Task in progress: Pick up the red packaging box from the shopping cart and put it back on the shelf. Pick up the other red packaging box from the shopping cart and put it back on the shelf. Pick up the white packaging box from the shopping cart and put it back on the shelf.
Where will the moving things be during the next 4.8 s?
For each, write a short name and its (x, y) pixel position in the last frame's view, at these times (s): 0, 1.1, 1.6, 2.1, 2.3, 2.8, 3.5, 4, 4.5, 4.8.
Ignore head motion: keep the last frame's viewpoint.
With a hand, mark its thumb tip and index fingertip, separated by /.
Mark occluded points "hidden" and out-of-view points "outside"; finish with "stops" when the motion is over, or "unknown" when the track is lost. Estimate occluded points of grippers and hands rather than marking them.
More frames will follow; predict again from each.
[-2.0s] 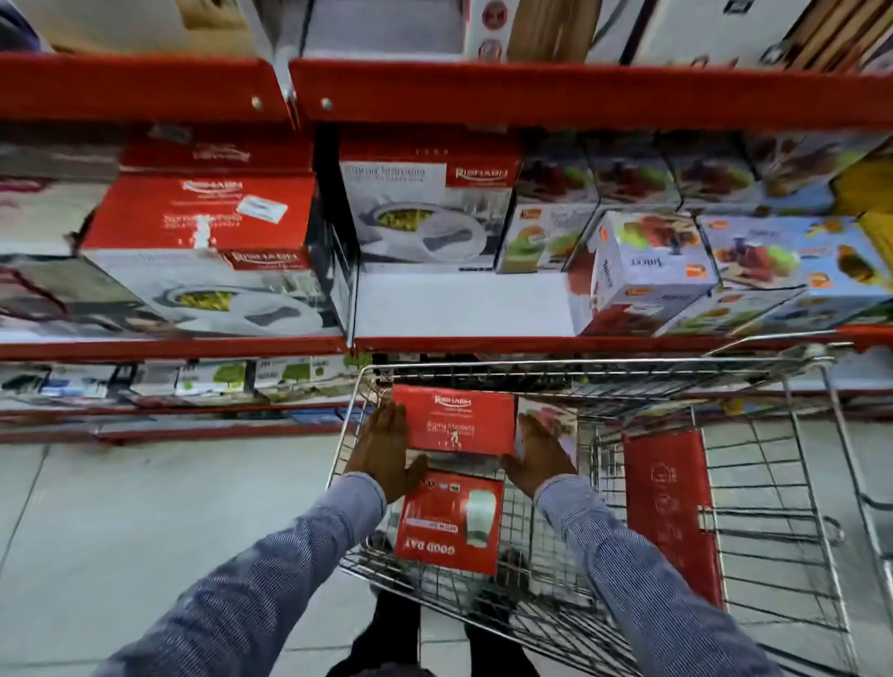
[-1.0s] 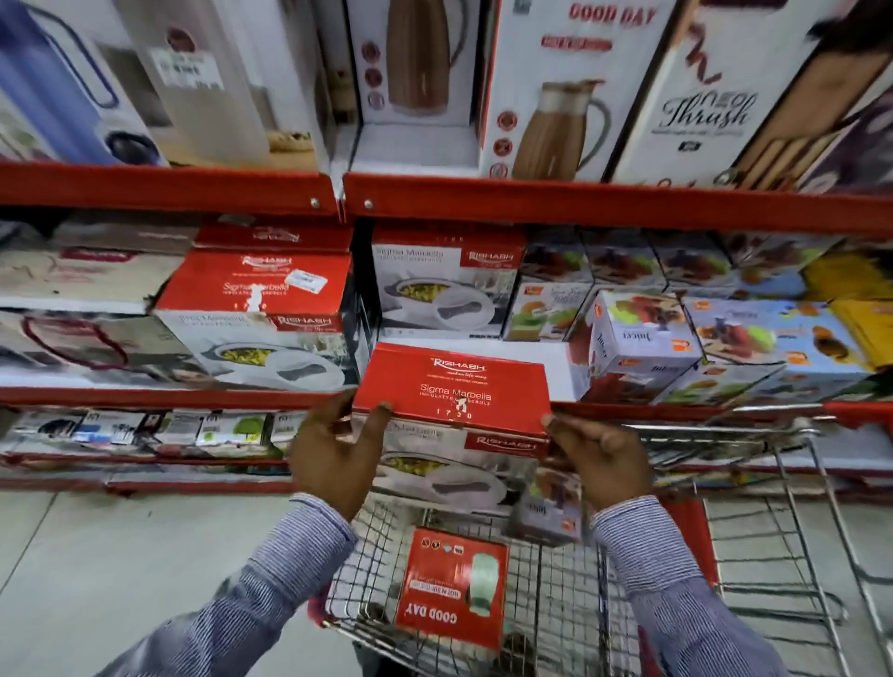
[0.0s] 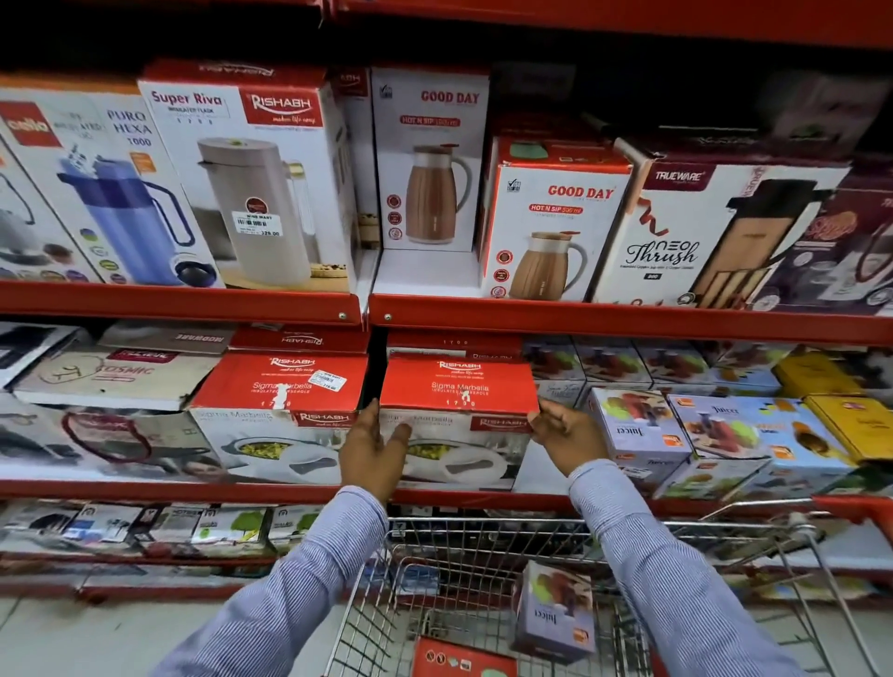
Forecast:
red and white Good Day jug box: (465, 660) outside (512, 590) (504, 368) (450, 162) (411, 132) (425, 181) (425, 194) (417, 202) (417, 202)
left hand: (403, 424)/(377, 400) outside (462, 570)/(449, 546) (385, 307)/(392, 271) (331, 149)/(342, 113) (325, 100)/(327, 63) (360, 117)/(360, 96) (415, 184)/(374, 107) (492, 443)/(492, 348) (538, 572)/(531, 496)
right hand: (531, 419)/(533, 405) outside (562, 544)/(555, 551) (631, 324)/(591, 297) (603, 144)/(579, 125) (531, 99)/(523, 84) (495, 110)/(504, 107) (475, 182)/(508, 99) (568, 439)/(591, 370) (618, 557)/(629, 503)

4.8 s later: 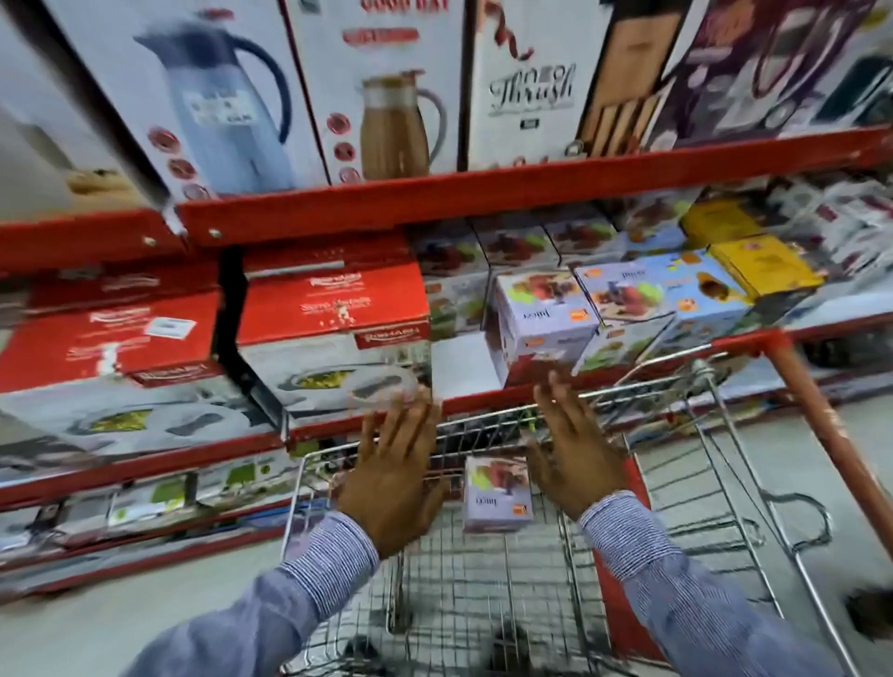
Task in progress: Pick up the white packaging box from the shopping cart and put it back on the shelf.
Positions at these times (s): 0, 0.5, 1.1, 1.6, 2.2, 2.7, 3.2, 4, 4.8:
small white juicer box: (497, 494) (501, 486) (506, 488) (507, 418) (505, 360) (494, 326) (485, 324) (477, 315) (481, 311)
left hand: (448, 478)/(435, 404) (498, 508)/(472, 492) (489, 500)/(483, 491) (473, 418)/(461, 405) (475, 357)/(462, 341) (466, 349)/(442, 315) (456, 360)/(434, 339) (452, 336)/(449, 355) (457, 337)/(457, 368)
right hand: (531, 442)/(539, 388) (515, 499)/(530, 499) (533, 484)/(526, 481) (546, 399)/(542, 391) (542, 326)/(537, 318) (537, 322)/(527, 300) (523, 331)/(516, 311) (497, 350)/(496, 280) (504, 347)/(496, 282)

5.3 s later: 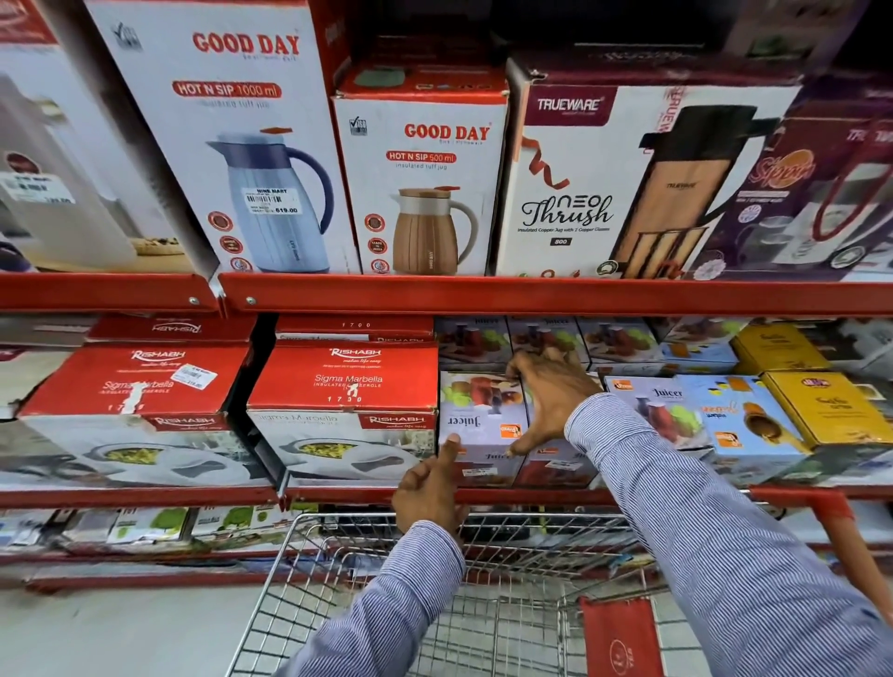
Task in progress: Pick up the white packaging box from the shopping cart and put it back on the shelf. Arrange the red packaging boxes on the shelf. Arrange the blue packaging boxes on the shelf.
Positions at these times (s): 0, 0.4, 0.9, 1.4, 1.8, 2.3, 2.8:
red Rishabh Sigma Marbella casserole box: (346, 412) (346, 412) (346, 419) (338, 423) (324, 428) (219, 424) (219, 424)
small white juicer box: (481, 424) (473, 431) (412, 434) stops
left hand: (453, 434)/(452, 466) (444, 448)/(433, 467) (303, 463)/(260, 436) (302, 478)/(261, 431) (273, 467)/(242, 428) (209, 232)/(161, 184) (207, 230)/(152, 158)
right hand: (513, 458)/(512, 379) (510, 463)/(517, 381) (412, 456)/(437, 405) (413, 469)/(439, 414) (421, 458)/(437, 407) (274, 126)/(319, 48) (265, 130)/(305, 47)

